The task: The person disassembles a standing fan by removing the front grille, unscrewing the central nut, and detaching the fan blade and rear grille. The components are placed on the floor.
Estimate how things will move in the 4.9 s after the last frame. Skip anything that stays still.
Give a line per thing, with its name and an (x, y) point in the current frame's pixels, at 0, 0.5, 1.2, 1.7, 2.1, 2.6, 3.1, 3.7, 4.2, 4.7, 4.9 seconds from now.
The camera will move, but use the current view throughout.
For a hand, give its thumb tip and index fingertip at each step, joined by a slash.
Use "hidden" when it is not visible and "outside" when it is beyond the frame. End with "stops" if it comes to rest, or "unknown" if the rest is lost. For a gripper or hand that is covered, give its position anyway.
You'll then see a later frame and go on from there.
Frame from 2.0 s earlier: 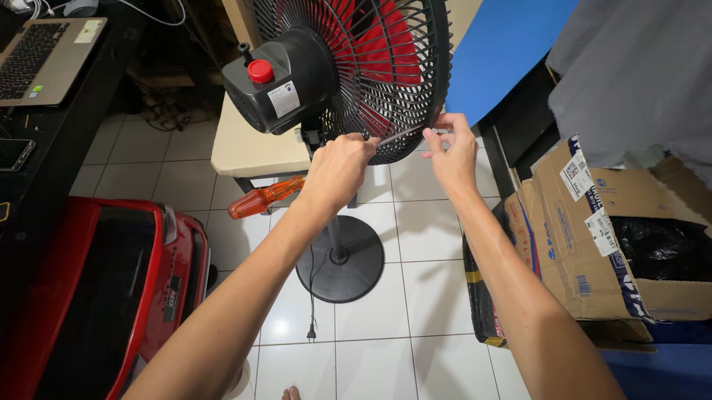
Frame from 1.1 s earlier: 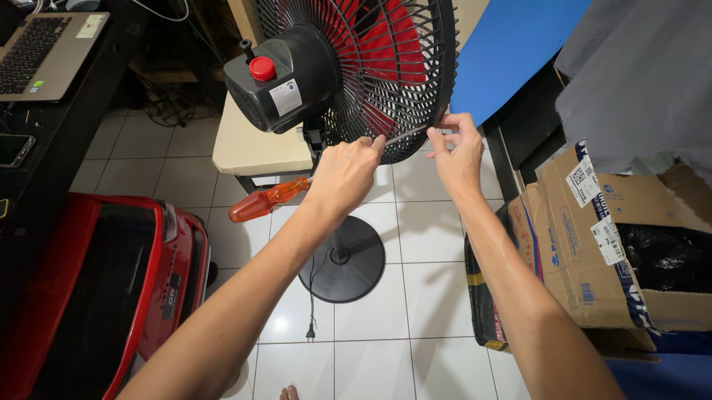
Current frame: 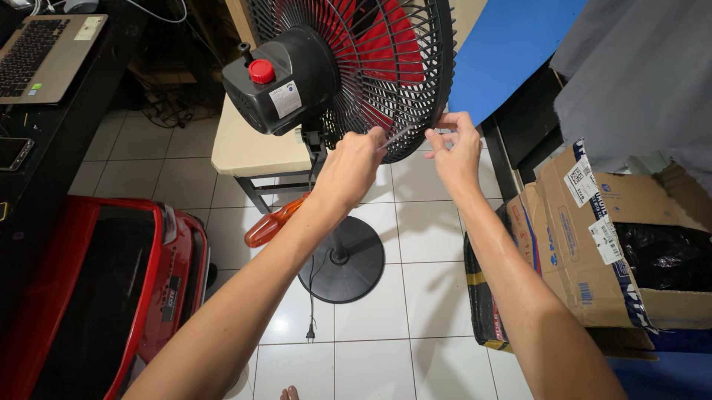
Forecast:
long screwdriver with orange handle: (336, 178) (333, 178) (334, 179) (333, 178) (335, 179) (334, 175) (333, 173) (340, 176) (355, 226) (381, 290) (380, 292)
left hand: (382, 151)/(377, 146) (384, 154)/(377, 150) (377, 154)/(376, 149) (376, 159)/(378, 148) (374, 157)/(376, 150) (388, 149)/(377, 145) (388, 155)/(377, 143) (399, 147)/(384, 154) (378, 210)/(381, 218) (392, 262)/(395, 269) (392, 264)/(394, 271)
right hand: (428, 131)/(438, 121) (426, 131)/(436, 121) (426, 131)/(437, 122) (425, 131)/(437, 121) (425, 131)/(436, 122) (426, 134)/(438, 123) (429, 136)/(440, 124) (438, 138)/(447, 122) (440, 184)/(450, 164) (414, 275)/(411, 273) (417, 280)/(415, 279)

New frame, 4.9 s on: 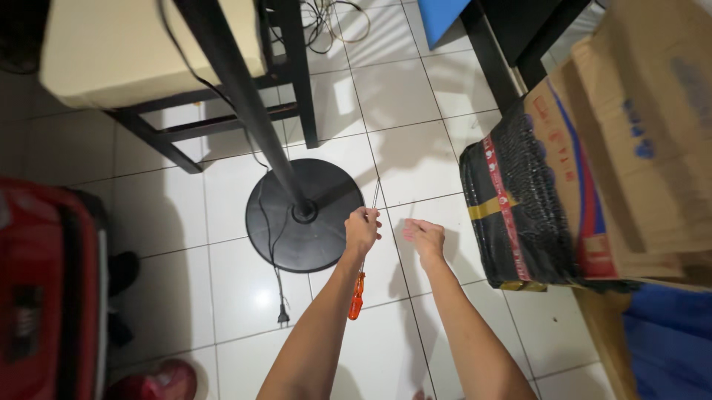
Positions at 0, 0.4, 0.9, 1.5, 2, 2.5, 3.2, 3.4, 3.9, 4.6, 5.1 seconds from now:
long screwdriver with orange handle: (365, 247) (365, 233) (362, 234) (356, 242) (320, 277) outside outside outside outside (53, 168) (297, 191)
black standing fan with red blades: (236, 78) (236, 78) (236, 78) (236, 78) (236, 78) (236, 78) (236, 78) (236, 78) (236, 78) (236, 78) outside
small silver screw: hidden hidden (405, 201) (356, 207) (320, 229) hidden hidden hidden outside stops
left hand: (375, 207)/(378, 216) (372, 201)/(375, 208) (368, 202)/(372, 209) (351, 201)/(359, 216) (320, 224)/(330, 233) outside/(11, 213) outside outside outside outside outside
right hand: (410, 222)/(407, 221) (409, 216)/(408, 216) (403, 209)/(399, 205) (361, 208)/(358, 205) (327, 232)/(324, 219) outside outside outside outside (33, 152)/(44, 143) (247, 155)/(326, 133)

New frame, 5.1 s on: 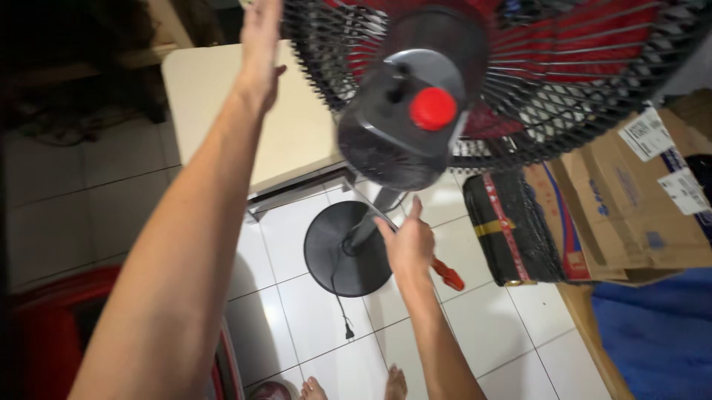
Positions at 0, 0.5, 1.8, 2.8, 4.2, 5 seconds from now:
long screwdriver with orange handle: (405, 238) (396, 197) (469, 195) (397, 275) (384, 257) (383, 253)
black standing fan with red blades: (423, 89) (420, 79) (491, 95) (471, 133) stops
black round front fan grille: (478, 39) (455, 11) (377, 138) (363, 176) stops
left hand: (274, 7)/outside (277, 4)/(269, 8) (287, 89)/(266, 79) (360, 187)/(351, 175) (340, 157)/(329, 142) (342, 170)/(328, 152)
right hand: (376, 220)/(415, 203) (379, 183)/(398, 174) (442, 188)/(471, 185) (399, 304)/(396, 267) (388, 275)/(380, 243) (373, 242)/(371, 247)

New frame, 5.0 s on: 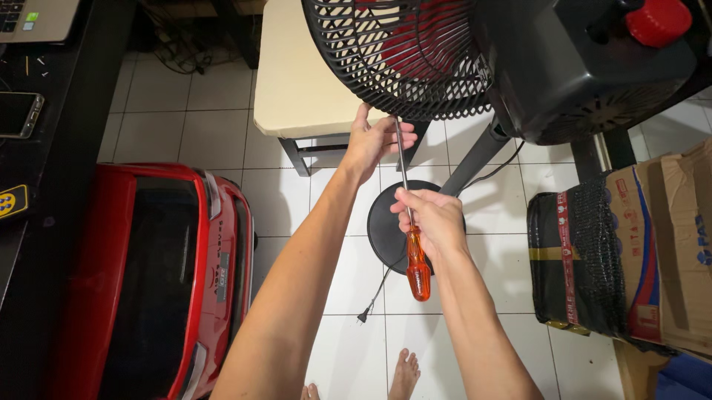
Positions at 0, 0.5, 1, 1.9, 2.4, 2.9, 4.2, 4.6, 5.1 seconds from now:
long screwdriver with orange handle: (408, 208) (411, 207) (427, 210) (407, 214) (403, 201) stops
left hand: (391, 118)/(383, 100) (385, 116)/(381, 106) (396, 124)/(356, 107) (394, 126)/(362, 108) (399, 121)/(378, 99) (388, 118)/(380, 99) (396, 115)/(395, 113) (386, 115)/(399, 115) (365, 102)/(379, 93)
right hand: (401, 191)/(398, 199) (402, 169)/(393, 180) (425, 182)/(405, 184) (407, 222)/(397, 232) (404, 189)/(395, 200) (394, 181)/(382, 188) (395, 165)/(389, 169) stops

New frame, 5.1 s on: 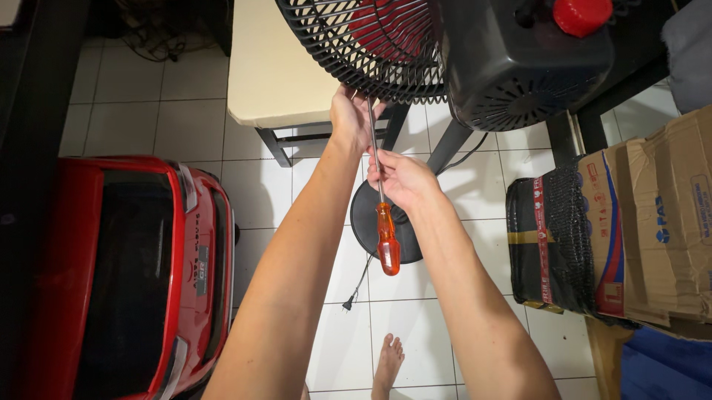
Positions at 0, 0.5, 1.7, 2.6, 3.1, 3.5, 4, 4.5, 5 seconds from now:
long screwdriver with orange handle: (379, 187) (385, 185) (381, 191) (389, 196) (392, 214) (333, 210) (162, 147) (152, 129) (239, 88)
small silver screw: hidden hidden hidden hidden (359, 137) (276, 150) (32, 52) outside outside
left hand: (344, 85)/(359, 75) (345, 87)/(360, 80) (345, 90)/(360, 85) (346, 92)/(361, 86) (346, 120)/(363, 108) (279, 130)/(284, 113) (40, 53)/(43, 56) (7, 59)/outside (233, 108)/(237, 113)
right hand: (379, 150)/(371, 153) (379, 139)/(371, 146) (375, 124)/(371, 127) (371, 129)/(368, 137) (369, 158)/(365, 162) (297, 158)/(296, 165) (91, 94)/(96, 104) (104, 81)/(108, 90) (255, 48)/(256, 55)

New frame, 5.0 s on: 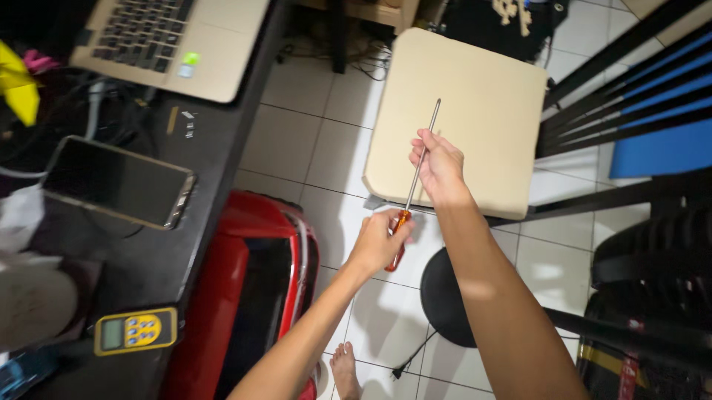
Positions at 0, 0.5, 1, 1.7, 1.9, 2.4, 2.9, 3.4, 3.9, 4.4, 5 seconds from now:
long screwdriver with orange handle: (413, 189) (420, 159) (424, 160) (430, 156) stops
black standing fan with red blades: (662, 300) (662, 300) (662, 300) outside outside outside outside outside outside outside outside
black round front fan grille: (651, 250) (651, 250) (651, 250) outside outside outside outside hidden outside outside outside
left hand: (413, 224)/(405, 217) (412, 171)/(410, 165) (421, 211)/(424, 183) (581, 214)/(597, 215) (569, 246)/(587, 231) (606, 365)/(602, 329) outside outside outside outside outside
right hand: (427, 132)/(421, 135) (455, 210)/(448, 208) (519, 259)/(515, 252) (622, 334)/(680, 369) (650, 316)/(700, 339) (707, 332)/outside (671, 322)/(691, 318) outside outside outside outside

